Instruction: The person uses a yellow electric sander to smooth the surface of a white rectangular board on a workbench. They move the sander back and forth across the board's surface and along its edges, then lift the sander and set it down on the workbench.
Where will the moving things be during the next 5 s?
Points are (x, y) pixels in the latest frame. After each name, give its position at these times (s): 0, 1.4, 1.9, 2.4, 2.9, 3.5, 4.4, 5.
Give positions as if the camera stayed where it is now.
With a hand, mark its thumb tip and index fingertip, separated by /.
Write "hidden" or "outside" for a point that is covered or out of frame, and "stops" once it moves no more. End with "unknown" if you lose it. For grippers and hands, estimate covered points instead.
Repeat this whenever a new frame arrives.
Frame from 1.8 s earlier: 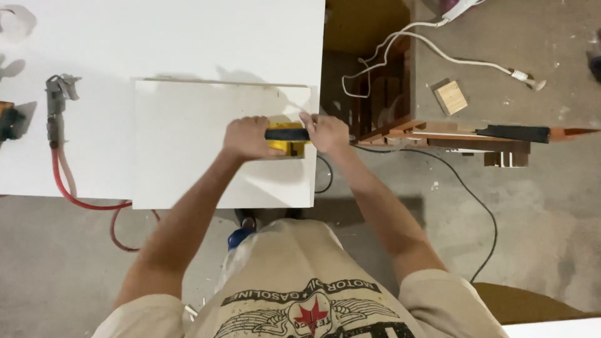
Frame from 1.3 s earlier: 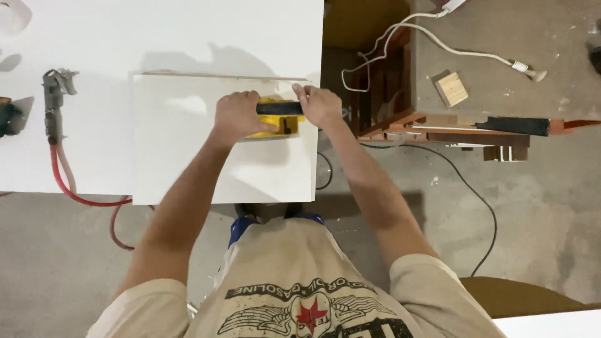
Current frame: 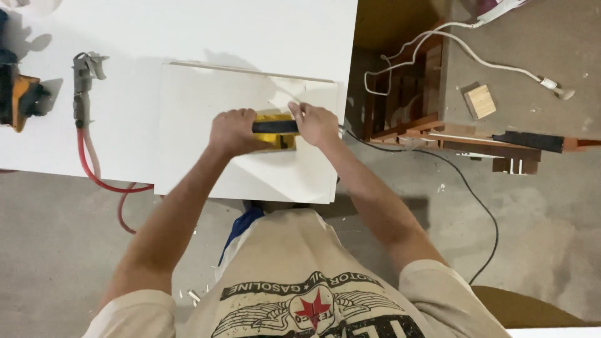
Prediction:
yellow electric sander with black handle: (269, 131) (280, 92) (270, 90) (260, 100) (239, 100) (231, 101) (272, 112) (268, 107)
left hand: (274, 150)/(252, 122) (290, 102)/(261, 82) (277, 104)/(248, 84) (268, 113)/(240, 99) (247, 114)/(219, 95) (241, 114)/(209, 101) (301, 84)/(288, 100) (297, 81)/(288, 99)
right hand: (289, 105)/(297, 114) (302, 53)/(307, 72) (283, 45)/(291, 62) (266, 53)/(278, 67) (249, 61)/(264, 77) (231, 56)/(249, 70) (276, 149)/(285, 159) (264, 143)/(267, 155)

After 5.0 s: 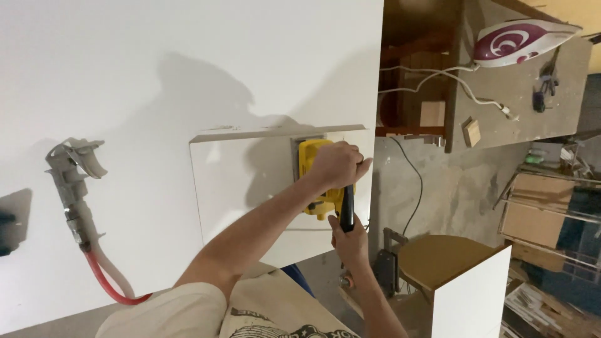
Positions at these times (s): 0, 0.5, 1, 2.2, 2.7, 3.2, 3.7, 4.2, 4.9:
yellow electric sander with black handle: (326, 178) (326, 176) (322, 179) (334, 180) (345, 173) (342, 181) (353, 171) (354, 176) (360, 169)
left hand: (368, 161)/(350, 171) (369, 160)/(352, 170) (364, 162)/(348, 173) (374, 167)/(356, 175) (384, 160)/(368, 169) (381, 170)/(365, 178) (390, 159)/(375, 166) (391, 164)/(376, 171) (396, 155)/(381, 163)
right hand: (328, 216)/(335, 229) (329, 214)/(335, 226) (325, 219)/(333, 231) (335, 219)/(343, 231) (345, 209)/(350, 221) (345, 220)/(350, 230) (351, 206)/(356, 218) (351, 213)/(357, 224) (358, 203)/(363, 215)

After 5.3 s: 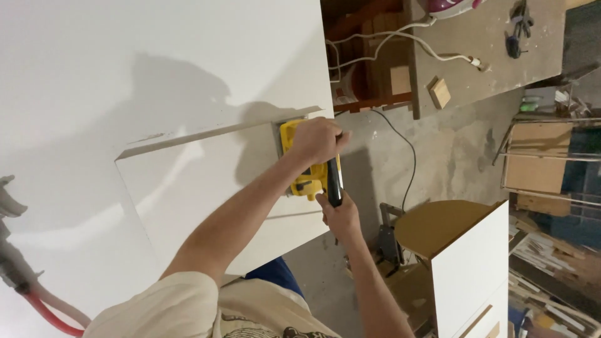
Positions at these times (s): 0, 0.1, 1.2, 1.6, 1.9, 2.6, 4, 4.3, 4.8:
yellow electric sander with black handle: (310, 159) (313, 166) (330, 166) (332, 160) (337, 167) (337, 154) (249, 181) (243, 183) (225, 186)
left hand: (345, 136)/(326, 146) (348, 144)/(330, 156) (366, 143)/(351, 155) (369, 139)/(352, 149) (376, 147)/(362, 155) (376, 134)/(363, 142) (285, 155)/(272, 168) (280, 155)/(267, 168) (260, 156)/(249, 168)
right hand: (315, 197)/(325, 205) (325, 207)/(331, 213) (335, 199)/(346, 211) (337, 196)/(349, 206) (342, 202)/(356, 213) (347, 189)/(354, 200) (261, 225)/(269, 229) (256, 226)/(263, 232) (239, 231)/(249, 235)

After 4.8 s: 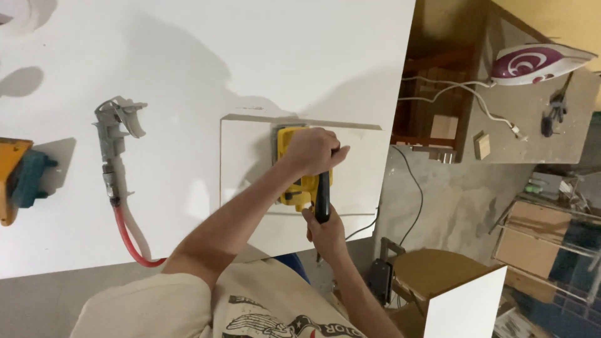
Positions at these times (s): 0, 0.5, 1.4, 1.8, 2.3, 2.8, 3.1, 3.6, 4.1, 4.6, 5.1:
yellow electric sander with black handle: (303, 167) (293, 175) (268, 176) (263, 185) (306, 155) (396, 138) (373, 180) (373, 146) (375, 134) (375, 159) (361, 222)
left hand: (345, 149)/(328, 158) (334, 158)/(319, 165) (306, 154)/(291, 166) (298, 162)/(282, 177) (323, 170)/(306, 138) (410, 156)/(401, 121) (375, 199)/(368, 169) (380, 160)/(373, 131) (384, 146)/(374, 117) (388, 173)/(376, 145) (373, 242)/(365, 215)
right hand: (303, 210)/(309, 216) (294, 218)/(300, 223) (273, 222)/(284, 224) (280, 231)/(289, 228) (325, 168)/(332, 156) (405, 146)/(411, 131) (381, 191)/(385, 180) (383, 151)/(390, 138) (384, 138)/(393, 124) (383, 162)/(393, 149) (375, 228)/(379, 214)

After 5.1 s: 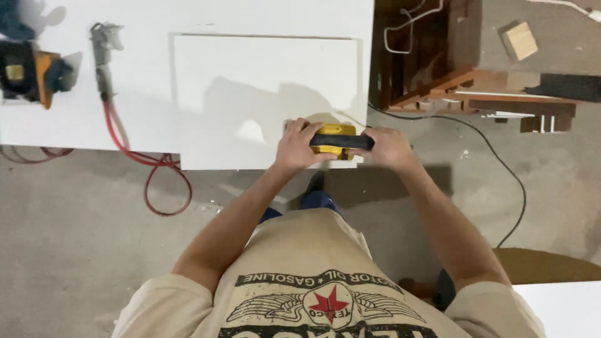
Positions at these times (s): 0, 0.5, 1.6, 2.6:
yellow electric sander with black handle: (328, 142) (238, 145) outside outside
left hand: (337, 160)/(322, 125) (243, 163)/(224, 128) (240, 174)/(222, 163) (220, 177)/(205, 173)
right hand: (352, 153)/(362, 141) (262, 154)/(275, 140) outside outside

